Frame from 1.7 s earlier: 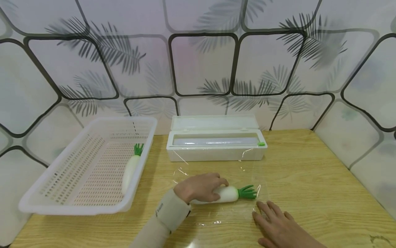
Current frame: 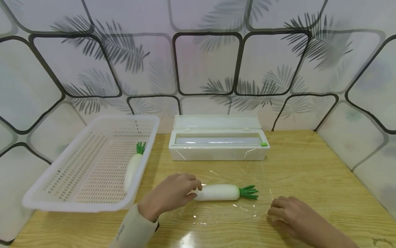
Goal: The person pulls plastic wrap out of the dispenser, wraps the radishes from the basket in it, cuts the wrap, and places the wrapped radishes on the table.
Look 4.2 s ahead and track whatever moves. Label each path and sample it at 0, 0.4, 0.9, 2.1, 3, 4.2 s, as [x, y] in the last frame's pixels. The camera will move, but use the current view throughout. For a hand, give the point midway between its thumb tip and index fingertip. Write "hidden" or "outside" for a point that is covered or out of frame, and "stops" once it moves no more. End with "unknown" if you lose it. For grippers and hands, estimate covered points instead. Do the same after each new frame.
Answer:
sheet of clear plastic wrap: [222, 187] [222, 187] [221, 188] [221, 186] [221, 180] [220, 178]
left hand: [198, 193] [185, 204] [177, 222] [174, 218] [174, 206] [174, 199]
right hand: [270, 220] [276, 222] [277, 223] [273, 220] [271, 202] [266, 197]

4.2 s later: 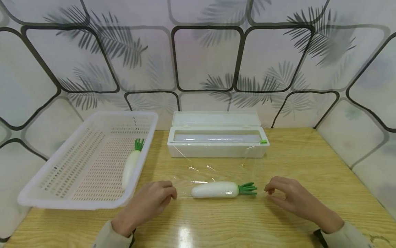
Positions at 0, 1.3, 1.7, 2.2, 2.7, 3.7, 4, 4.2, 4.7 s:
left hand: [172, 197] [176, 191] [177, 189] [178, 188] [178, 186] [180, 189] [180, 191] [179, 191] [176, 194]
right hand: [266, 195] [265, 186] [264, 184] [263, 182] [263, 182] [260, 185] stops

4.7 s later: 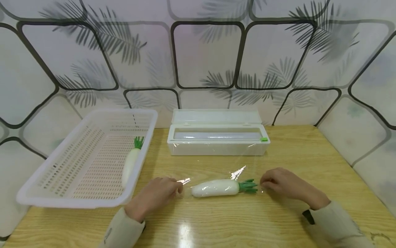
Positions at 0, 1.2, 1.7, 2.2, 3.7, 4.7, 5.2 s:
white radish with green leaves: [223, 187] [223, 187] [222, 185] [222, 184] [222, 177] [221, 173] [221, 172]
sheet of clear plastic wrap: [219, 173] [219, 172] [219, 171] [219, 169] [219, 165] stops
left hand: [176, 192] [195, 191] [195, 188] [195, 182] [192, 177] [190, 172] [183, 172]
right hand: [260, 185] [252, 192] [250, 190] [249, 188] [248, 176] [248, 171] [247, 170]

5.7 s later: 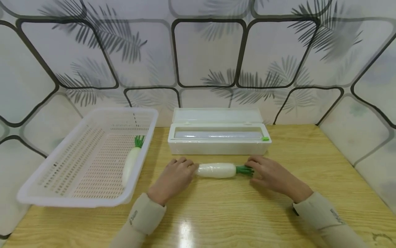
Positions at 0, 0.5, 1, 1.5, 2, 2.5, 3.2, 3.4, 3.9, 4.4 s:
white radish with green leaves: [221, 170] [221, 168] [220, 167] [221, 166] [221, 163] [220, 160] [219, 159] [220, 160] [216, 161] [216, 161]
sheet of clear plastic wrap: [220, 161] [219, 159] [218, 159] [220, 158] [220, 156] [219, 154] [219, 154] [219, 155] [214, 155] [214, 155]
left hand: [196, 170] [195, 167] [194, 164] [195, 164] [197, 160] [196, 156] [195, 155] [197, 156] [205, 155] [219, 151]
right hand: [247, 173] [247, 170] [246, 166] [246, 163] [246, 162] [245, 158] [244, 158] [245, 158] [263, 145] [262, 138]

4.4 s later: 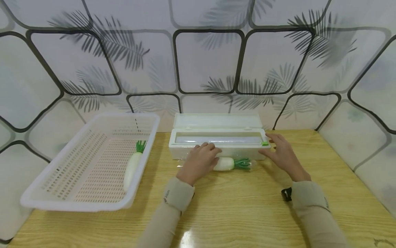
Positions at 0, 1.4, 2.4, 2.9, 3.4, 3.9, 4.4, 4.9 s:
left hand: [219, 155] [257, 144] [269, 145] [268, 144] [256, 146] [228, 146] [196, 146] [182, 145]

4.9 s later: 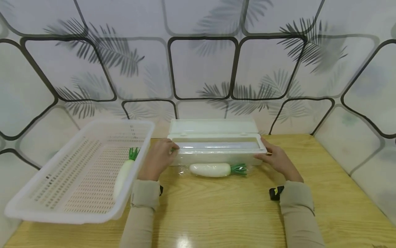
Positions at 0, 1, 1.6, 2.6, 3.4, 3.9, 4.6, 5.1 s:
left hand: [178, 150] [174, 149] [175, 150] [179, 152] [181, 148] [182, 152] [180, 157] [180, 164]
right hand: [257, 145] [258, 145] [264, 143] [253, 152] [256, 155] [258, 157] stops

